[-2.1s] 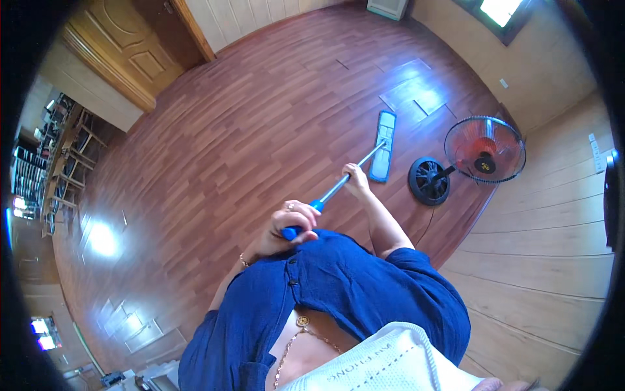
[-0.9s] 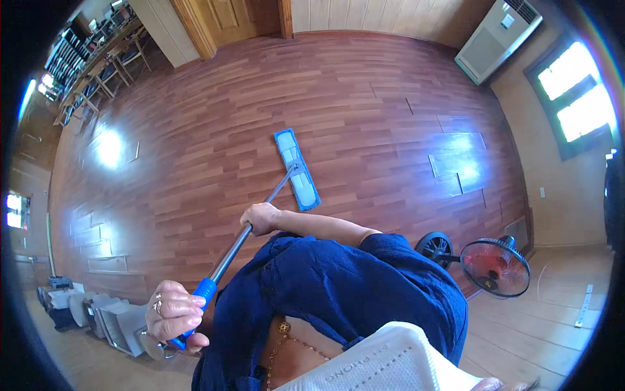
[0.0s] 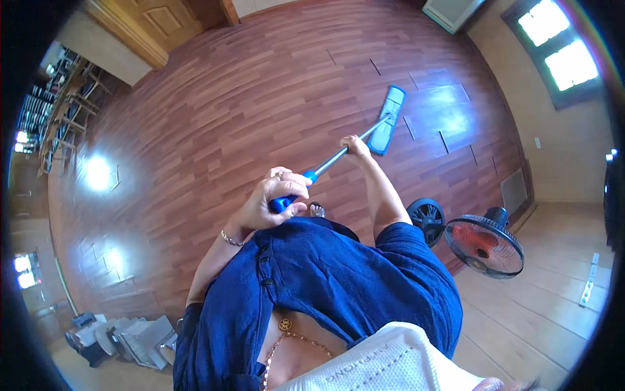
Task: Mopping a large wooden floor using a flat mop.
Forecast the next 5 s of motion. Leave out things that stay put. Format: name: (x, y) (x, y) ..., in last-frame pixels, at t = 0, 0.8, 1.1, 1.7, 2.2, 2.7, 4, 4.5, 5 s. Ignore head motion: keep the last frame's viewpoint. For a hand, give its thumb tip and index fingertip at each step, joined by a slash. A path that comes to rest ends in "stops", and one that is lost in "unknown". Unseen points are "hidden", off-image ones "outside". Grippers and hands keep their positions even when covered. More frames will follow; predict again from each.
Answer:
blue flat mop with metal handle: (387, 118) (398, 172) (357, 134) (210, 184) (188, 243) (252, 172) (230, 219) (147, 299) (183, 257)
left hand: (304, 210)/(305, 201) (300, 252)/(293, 241) (295, 245)/(282, 242) (233, 352)/(208, 342) outside (217, 381)/(200, 360) (187, 377)/(169, 363) (209, 312)/(179, 299) (275, 208)/(263, 209)
right hand: (343, 152)/(345, 150) (344, 178)/(354, 182) (319, 163)/(330, 160) (234, 231)/(230, 226) (221, 284)/(218, 282) (247, 231)/(246, 228) (236, 245)/(242, 236) (196, 290)/(161, 228) (262, 357)/(264, 316)

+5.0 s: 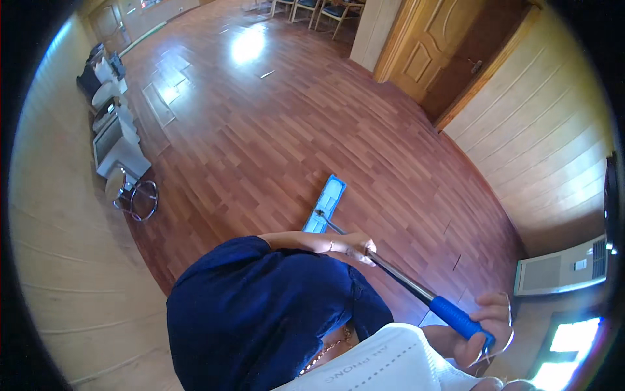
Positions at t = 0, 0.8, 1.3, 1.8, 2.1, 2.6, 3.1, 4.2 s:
blue flat mop with metal handle: (322, 212) (331, 220) (415, 186) (477, 46) (386, 260) (231, 192) (274, 88) (348, 229)
left hand: (371, 267)/(363, 257) (369, 240)/(366, 238) (390, 200)/(388, 198) (416, 119)/(413, 111) (366, 236)/(364, 233) (266, 208)/(264, 205) (304, 146)/(303, 145) (376, 289)/(377, 287)
right hand: (478, 341)/(486, 325) (508, 275)/(513, 250) (547, 142)/(541, 121) unknown

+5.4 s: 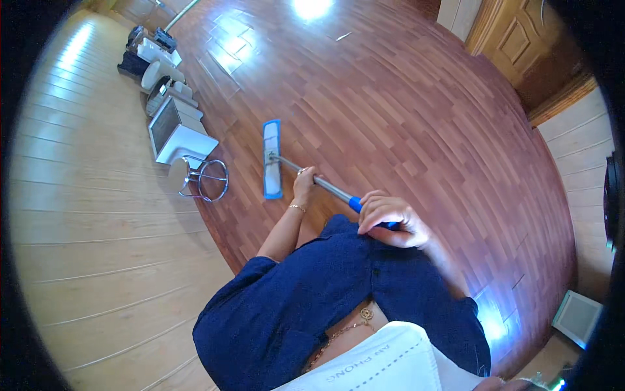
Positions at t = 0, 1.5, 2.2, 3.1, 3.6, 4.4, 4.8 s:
blue flat mop with metal handle: (272, 157) (320, 131) (281, 76) (206, 129) (217, 130) (296, 91) (302, 88)
left hand: (321, 174)/(315, 177) (347, 219)/(348, 212) (323, 119)/(318, 116) (262, 136)/(257, 141) (277, 143)/(270, 147) (284, 132)/(285, 120) (197, 148)/(197, 123)
right hand: (370, 235)/(364, 233) (291, 271)/(292, 279) (285, 139)/(284, 133) (249, 132)/(243, 130) (240, 147)/(244, 144) (240, 160)/(231, 150) (260, 137)/(262, 131)

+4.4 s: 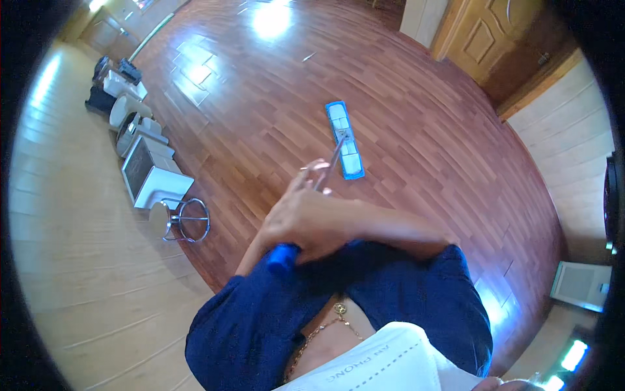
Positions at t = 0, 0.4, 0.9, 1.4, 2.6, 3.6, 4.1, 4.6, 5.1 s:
blue flat mop with metal handle: (345, 138) (352, 133) (366, 128) (317, 103) outside (123, 46) (323, 68) (372, 110) (388, 136)
left hand: (323, 192)/(322, 174) (239, 275)/(216, 223) (213, 204)/(215, 200) (163, 111)/(177, 104) outside unknown
right hand: (293, 257)/(275, 246) (284, 197)/(285, 188) (295, 172)/(297, 169) (276, 130)/(285, 137) (331, 34)/(325, 41) (182, 116)/(188, 111) (297, 149)/(307, 143) (323, 151)/(326, 146) (343, 148)/(347, 146)

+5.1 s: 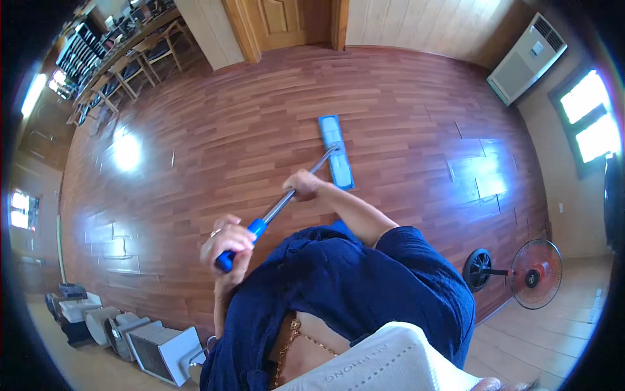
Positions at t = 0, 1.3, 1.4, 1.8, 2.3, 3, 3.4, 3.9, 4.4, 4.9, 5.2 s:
blue flat mop with metal handle: (336, 150) (343, 181) (330, 160) (255, 135) (169, 158) (190, 151) (149, 183) (108, 248) (116, 263) (102, 236) (102, 237)
left hand: (252, 248)/(243, 252) (212, 291)/(203, 286) (226, 284)/(217, 282) (221, 274)/(206, 272) (254, 252)/(251, 228) (293, 181)/(292, 172) (250, 184)/(245, 177) (169, 233)/(165, 230) (167, 249)/(166, 246) (175, 242)/(172, 240) (183, 283)/(181, 276)
right hand: (292, 198)/(294, 194) (319, 195)/(329, 195) (313, 188)/(328, 188) (283, 174)/(292, 168) (245, 211)/(288, 182) (175, 299)/(221, 279) (152, 268)/(179, 232) (118, 264)/(111, 255) (121, 239)/(118, 239) (88, 336)/(93, 320) outside/(108, 390)

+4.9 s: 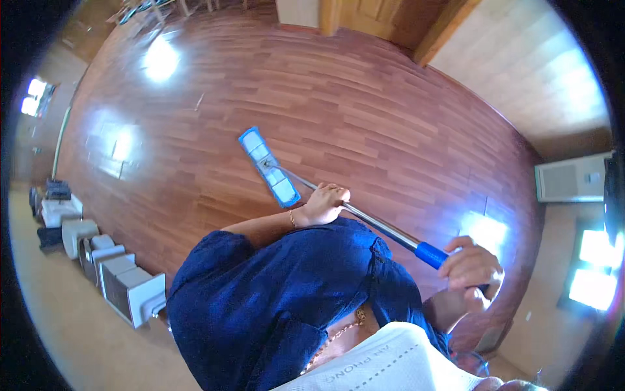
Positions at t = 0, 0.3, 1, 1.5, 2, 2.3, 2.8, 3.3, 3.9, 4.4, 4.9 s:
blue flat mop with metal handle: (270, 166) (272, 167) (330, 148) (307, 162) (316, 212) (417, 223) (497, 214) hidden hidden hidden outside
left hand: (344, 204)/(343, 201) (349, 248)/(351, 241) (367, 221)/(368, 221) (362, 201)/(359, 201) (366, 213)/(364, 216) (416, 208)/(414, 215) (446, 191)/(439, 196) unknown
right hand: (465, 303)/(456, 286) outside (350, 309)/(356, 308) (397, 282)/(403, 276) (476, 289)/(479, 271) (553, 242)/(555, 232) unknown

